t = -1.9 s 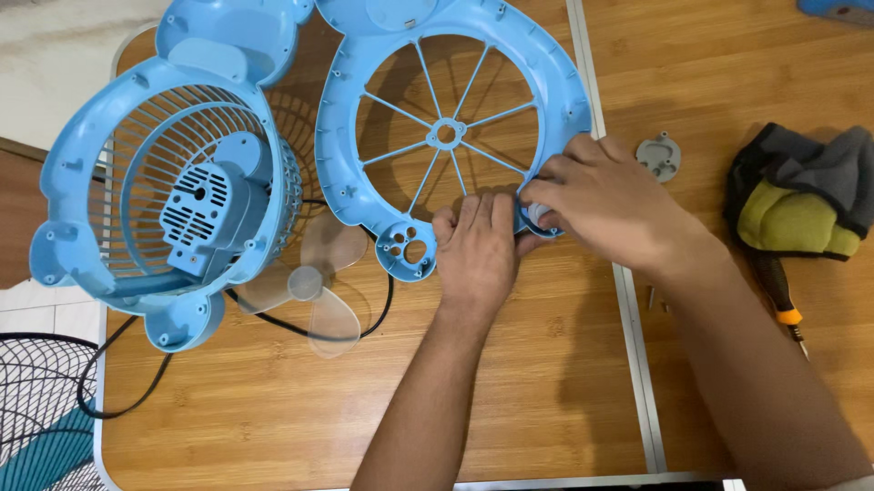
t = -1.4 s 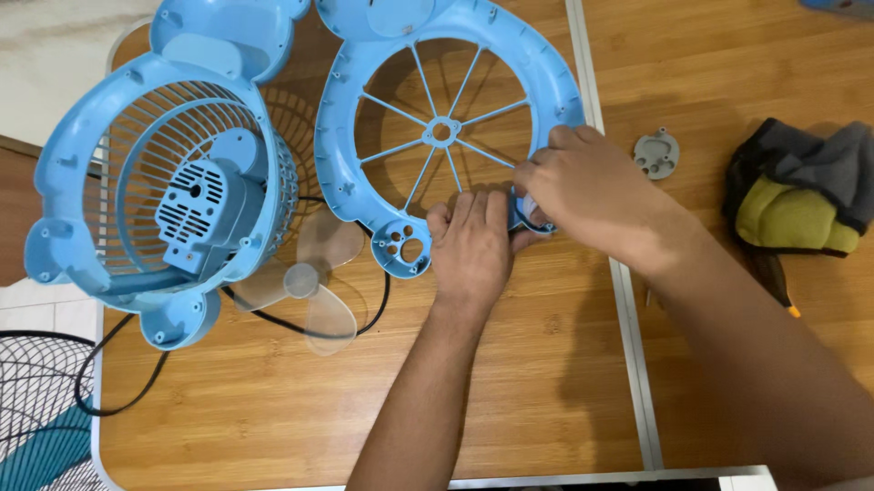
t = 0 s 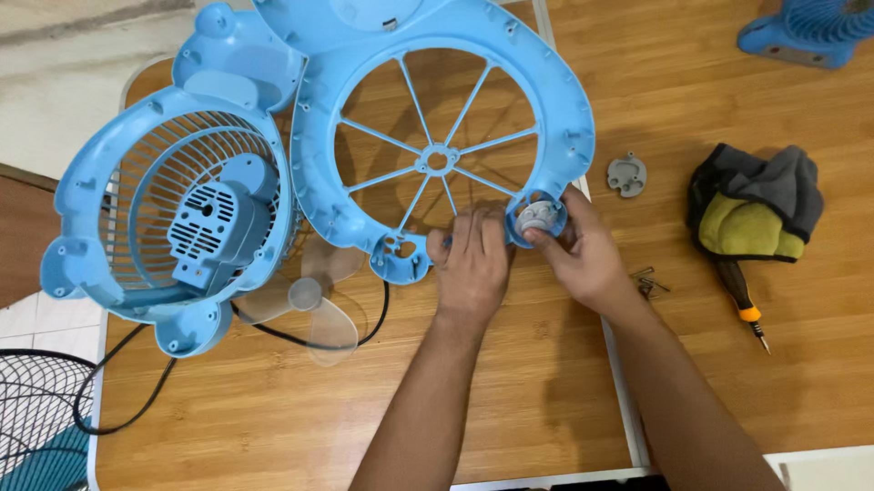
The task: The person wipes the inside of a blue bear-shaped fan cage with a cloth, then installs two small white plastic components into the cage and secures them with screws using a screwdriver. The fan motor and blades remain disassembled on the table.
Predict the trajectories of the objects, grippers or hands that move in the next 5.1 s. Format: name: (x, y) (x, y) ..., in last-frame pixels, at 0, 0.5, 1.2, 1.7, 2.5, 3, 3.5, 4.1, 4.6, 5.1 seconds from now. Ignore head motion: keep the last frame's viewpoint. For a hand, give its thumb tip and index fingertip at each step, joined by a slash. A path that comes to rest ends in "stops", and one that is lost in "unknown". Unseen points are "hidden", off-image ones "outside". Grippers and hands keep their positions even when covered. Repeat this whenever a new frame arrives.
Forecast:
blue bear-shaped spoked fan cover: (437, 161) (433, 169) (431, 144) (435, 139) (456, 144) (460, 145) (460, 144) (455, 144) stops
small white plastic paw insert: (538, 218) (540, 214) (533, 210) (528, 215) (525, 233) (528, 240) (525, 239) (524, 236) (527, 229) (528, 228)
left hand: (502, 227)/(496, 210) (530, 228)/(509, 184) (521, 236)/(501, 190) (536, 254)/(504, 201) (541, 267)/(490, 182) (541, 269)/(493, 187) (542, 268)/(493, 186) (542, 270)/(487, 183) (541, 265)/(494, 188) (540, 264)/(493, 194)
right hand: (527, 235)/(541, 187) (536, 231)/(532, 198) (531, 220)/(531, 184) (529, 222)/(523, 197) (557, 241)/(522, 229) (555, 244)/(521, 237) (545, 252)/(520, 239) (530, 242)/(511, 201) (541, 248)/(526, 187) (532, 247)/(519, 190)

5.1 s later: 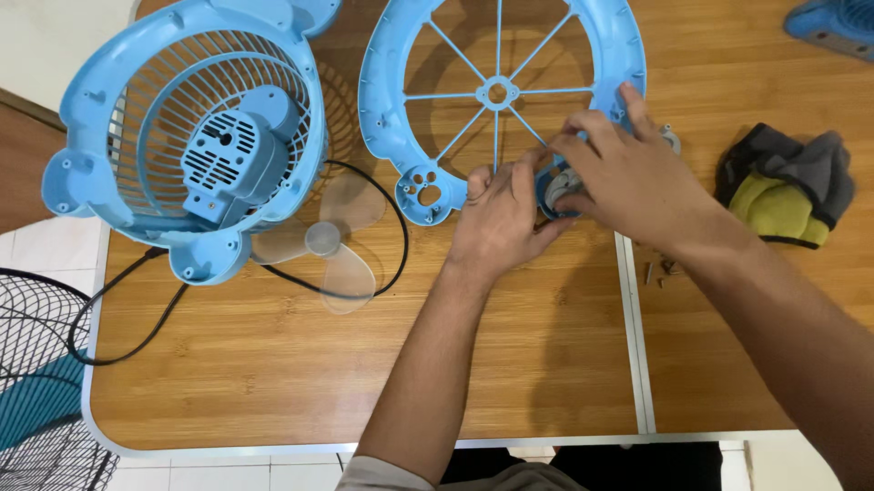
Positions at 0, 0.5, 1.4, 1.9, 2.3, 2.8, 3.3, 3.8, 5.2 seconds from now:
right hand: (564, 211)/(558, 149) (584, 201)/(563, 185) (574, 190)/(558, 179) (587, 195)/(555, 188) (593, 200)/(557, 194) (580, 201)/(553, 195) (562, 204)/(552, 191) (566, 194)/(551, 187) (572, 192)/(556, 185)

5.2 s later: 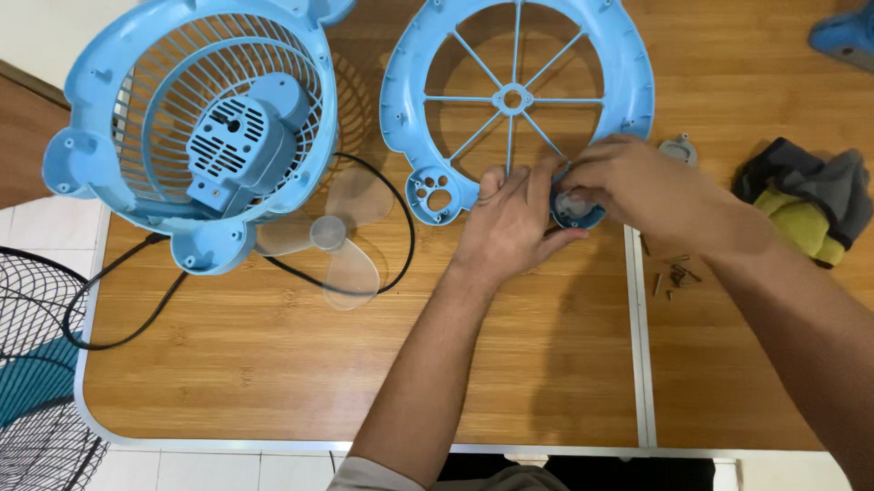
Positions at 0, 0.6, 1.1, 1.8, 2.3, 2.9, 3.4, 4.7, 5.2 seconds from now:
blue bear-shaped spoked fan cover: (512, 98) (516, 93) (512, 92) (512, 91) (503, 99) (508, 105) (520, 110) (504, 104) (533, 71)
small white plastic paw insert: (575, 203) (570, 205) (568, 203) (564, 201) (713, 207) (687, 209) stops
small white plastic paw insert: (679, 151) (679, 151) (679, 151) (679, 151) (679, 151) (680, 151) (588, 185) (456, 170) (466, 165)
left hand: (580, 239)/(556, 156) (580, 238)/(555, 159) (573, 236)/(549, 156) (573, 228)/(555, 162) (582, 226)/(558, 167) (585, 225)/(562, 181) (574, 195)/(567, 145) (429, 169)/(416, 162) (433, 175)/(410, 145)
right hand: (581, 197)/(566, 189) (573, 212)/(564, 193) (587, 211)/(565, 191) (578, 206)/(560, 188) (739, 201)/(741, 181) (664, 170)/(674, 135) (605, 178)/(590, 166) (472, 182)/(481, 162) (479, 173)/(492, 158)

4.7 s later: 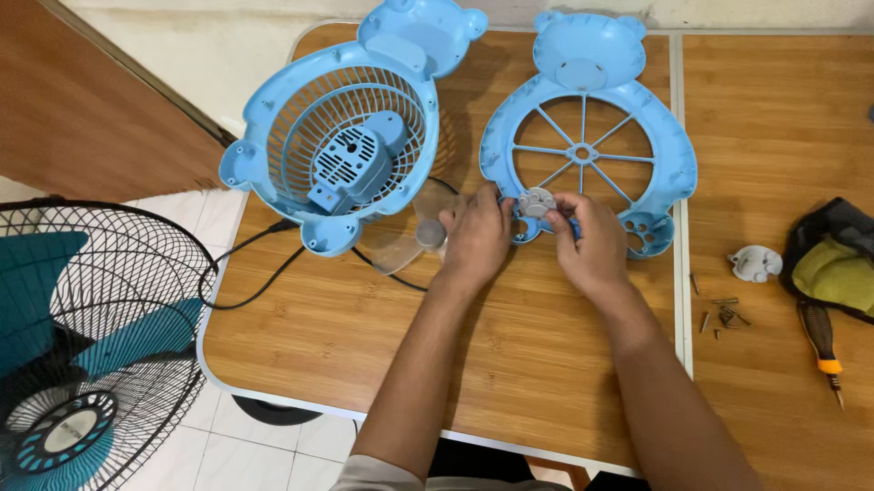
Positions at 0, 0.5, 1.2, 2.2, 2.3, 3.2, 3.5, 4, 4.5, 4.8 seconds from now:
blue bear-shaped spoked fan cover: (582, 153) (612, 126) (606, 117) (605, 115) (605, 114) (595, 107) (598, 109) (588, 110) (594, 111) (600, 114)
left hand: (510, 203)/(497, 197) (516, 205)/(499, 180) (523, 234)/(519, 188) (528, 230)/(520, 192) (529, 231)/(519, 190) (527, 228)/(514, 179) (526, 229)/(511, 187) (523, 228)/(515, 185) (524, 230)/(511, 189) (522, 227)/(513, 179)

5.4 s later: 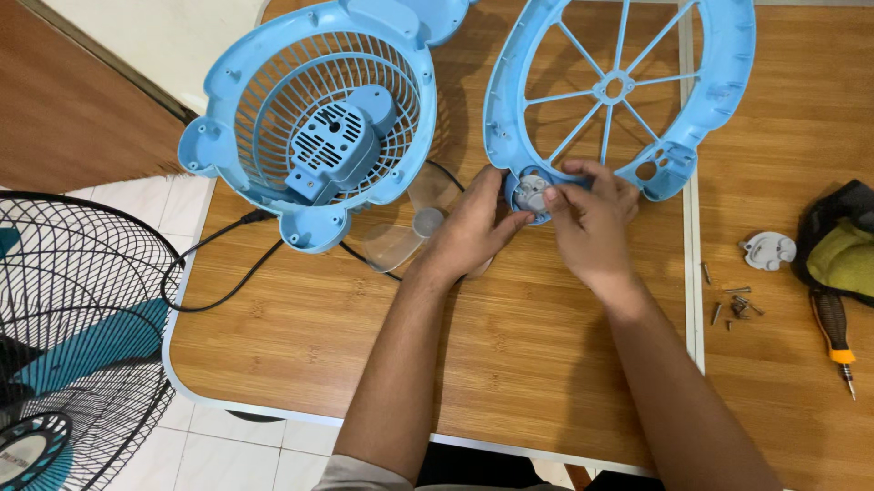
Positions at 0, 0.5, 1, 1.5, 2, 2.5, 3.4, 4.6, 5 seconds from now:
blue bear-shaped spoked fan cover: (613, 87) (607, 87) (612, 89) (605, 87) (601, 80) (602, 83) (596, 82) (595, 93) (602, 93)
right hand: (546, 198)/(548, 196) (534, 199)/(544, 184) (543, 190)/(553, 183) (540, 188)/(546, 189) (547, 194)/(547, 176) (569, 187)/(566, 179) (547, 197)/(544, 178) stops

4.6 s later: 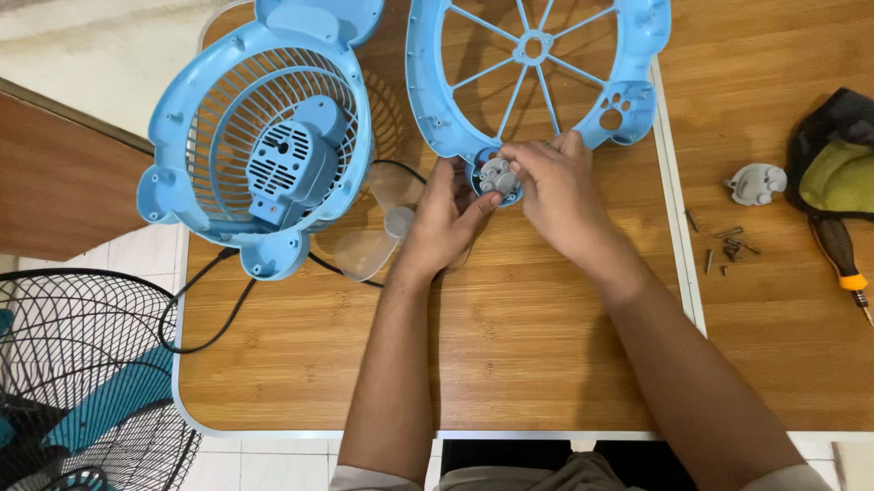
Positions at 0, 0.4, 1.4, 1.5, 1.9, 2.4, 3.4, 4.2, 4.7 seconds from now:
blue bear-shaped spoked fan cover: (533, 48) (539, 47) (536, 56) (536, 55) (534, 48) (511, 45) (513, 46) (526, 62) (528, 56)
small white plastic paw insert: (498, 176) (491, 173) (494, 185) (493, 182) (495, 178) (492, 173) (501, 168) (667, 123) (616, 140)
left hand: (498, 198)/(478, 153) (495, 197)/(475, 148) (496, 209)/(470, 157) (497, 207)/(470, 154) (499, 204)/(465, 155) (496, 200)/(467, 150) (497, 198)/(467, 151) (459, 183)/(437, 147) (455, 186)/(431, 148)
right hand: (515, 168)/(500, 155) (508, 174)/(500, 153) (498, 184)/(504, 170) (499, 181)/(507, 169) (499, 176)/(508, 167) (500, 175)/(512, 162) (520, 183)/(527, 167) (680, 132)/(689, 106) (631, 145)/(635, 132)

